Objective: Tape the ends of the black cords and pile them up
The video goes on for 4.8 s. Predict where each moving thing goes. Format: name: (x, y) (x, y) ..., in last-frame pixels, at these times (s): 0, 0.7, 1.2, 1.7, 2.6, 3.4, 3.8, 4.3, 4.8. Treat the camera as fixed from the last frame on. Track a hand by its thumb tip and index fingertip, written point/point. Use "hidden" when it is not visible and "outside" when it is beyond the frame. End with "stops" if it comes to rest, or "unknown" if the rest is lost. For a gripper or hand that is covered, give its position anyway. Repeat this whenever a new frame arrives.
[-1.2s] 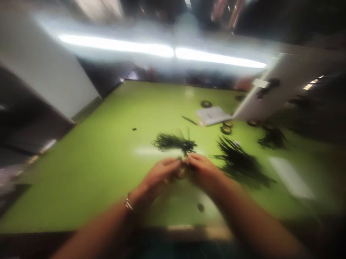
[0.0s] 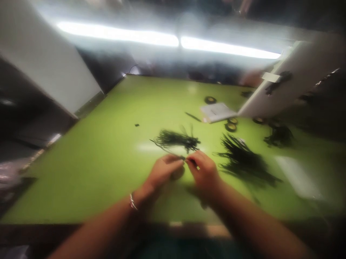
black looped cord: (174, 155) (172, 154) (174, 157) (171, 155) (174, 160) (185, 160) (184, 162) (187, 162) (187, 163)
left hand: (186, 161)/(183, 162) (182, 154)/(179, 163) (178, 152)/(179, 169) (184, 156)/(182, 164) (186, 160)/(182, 164) (186, 159)/(183, 166) (187, 162)/(184, 166) (185, 161)/(179, 168) (186, 166)/(187, 166)
right hand: (190, 161)/(187, 163) (197, 150)/(194, 149) (191, 162)/(182, 163) (195, 153)/(190, 153) (187, 161)/(188, 168) (194, 158)/(190, 158) (189, 162)/(189, 168) (196, 162)/(189, 161) (188, 163)/(190, 171)

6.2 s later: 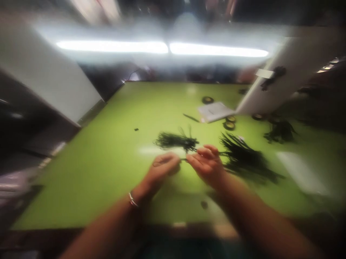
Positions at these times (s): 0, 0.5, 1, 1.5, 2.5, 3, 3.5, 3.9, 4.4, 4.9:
black looped cord: (186, 159) (187, 163) (186, 159) (188, 161) (183, 162) (185, 160) (188, 157) (186, 162) (191, 153) (186, 164)
left hand: (179, 157)/(178, 165) (182, 167)/(187, 163) (180, 160)/(179, 165) (181, 165)/(184, 162) unknown
right hand: (191, 159)/(186, 160) (187, 163)/(189, 170) (188, 160)/(189, 161) (189, 160)/(191, 164) (190, 168)/(189, 170) unknown

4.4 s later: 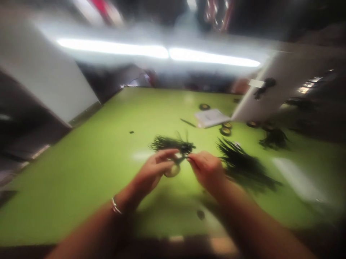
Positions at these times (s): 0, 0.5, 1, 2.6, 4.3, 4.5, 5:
black looped cord: (188, 157) (182, 168) (189, 160) (182, 165) hidden hidden hidden
black tape roll: (172, 168) (171, 168) (170, 169) hidden hidden (181, 180) (169, 173)
left hand: (176, 165)/(178, 153) (178, 168)/(178, 171) (176, 163)/(177, 154) (180, 165)/(180, 164) (198, 258)/outside (192, 172)/(186, 176) (178, 160)/(176, 165)
right hand: (189, 160)/(188, 159) (182, 170)/(183, 176) (187, 160)/(184, 160) (181, 165)/(182, 174) unknown

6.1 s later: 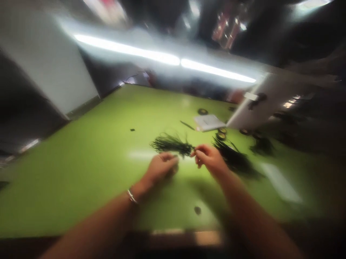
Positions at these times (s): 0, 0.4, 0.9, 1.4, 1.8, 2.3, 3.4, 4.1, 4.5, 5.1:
black looped cord: (177, 147) (167, 157) (168, 160) (167, 160) (167, 161) (171, 162) (173, 162) (175, 168) (176, 168) (177, 165)
black tape roll: (172, 169) (173, 173) (174, 175) (173, 174) (176, 170) (176, 175) (175, 177) (180, 176) (183, 176) (175, 175)
left hand: (181, 158)/(176, 163) (183, 161)/(178, 167) (183, 161)/(177, 169) (180, 160)/(177, 168) (182, 157)/(181, 168) (181, 155)/(178, 168) (184, 162)/(177, 171) (182, 166)/(182, 171) (187, 169)/(188, 168) (183, 164)/(180, 171)
right hand: (195, 151)/(194, 153) (184, 163)/(181, 163) (187, 165)/(180, 167) (186, 165)/(180, 166) (187, 161)/(185, 160) (187, 163)/(183, 165) (187, 167)/(181, 171) (186, 165)/(186, 172) (190, 164)/(188, 169) (188, 165)/(186, 166)

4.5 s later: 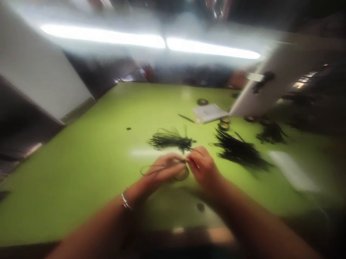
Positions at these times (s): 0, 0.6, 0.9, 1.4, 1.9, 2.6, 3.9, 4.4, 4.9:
black looped cord: (174, 165) (175, 162) (181, 166) (179, 161) (181, 161) (182, 161) (179, 163) (186, 167) (183, 162)
black tape roll: (181, 173) (173, 173) (173, 174) (174, 176) hidden hidden hidden hidden hidden
left hand: (185, 165)/(187, 163) (181, 160)/(178, 168) (180, 166)/(185, 168) (182, 161)/(181, 170) (182, 163)/(180, 167) (182, 164)/(177, 170) unknown
right hand: (189, 159)/(187, 164) (187, 161)/(184, 162) (185, 164)/(186, 174) (191, 162)/(186, 160) (186, 163)/(181, 163) (184, 166)/(182, 168) (185, 165)/(186, 166) (188, 169)/(190, 179) (185, 162)/(188, 166)

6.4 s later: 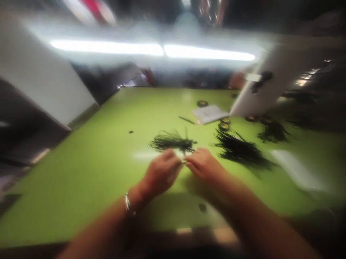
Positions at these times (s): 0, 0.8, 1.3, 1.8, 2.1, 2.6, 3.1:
left hand: (180, 164)/(181, 166) (178, 162)/(182, 162) (181, 167)/(184, 167) (180, 163)/(178, 169) (181, 166)/(182, 166) (179, 162)/(178, 166) (180, 167)/(183, 150)

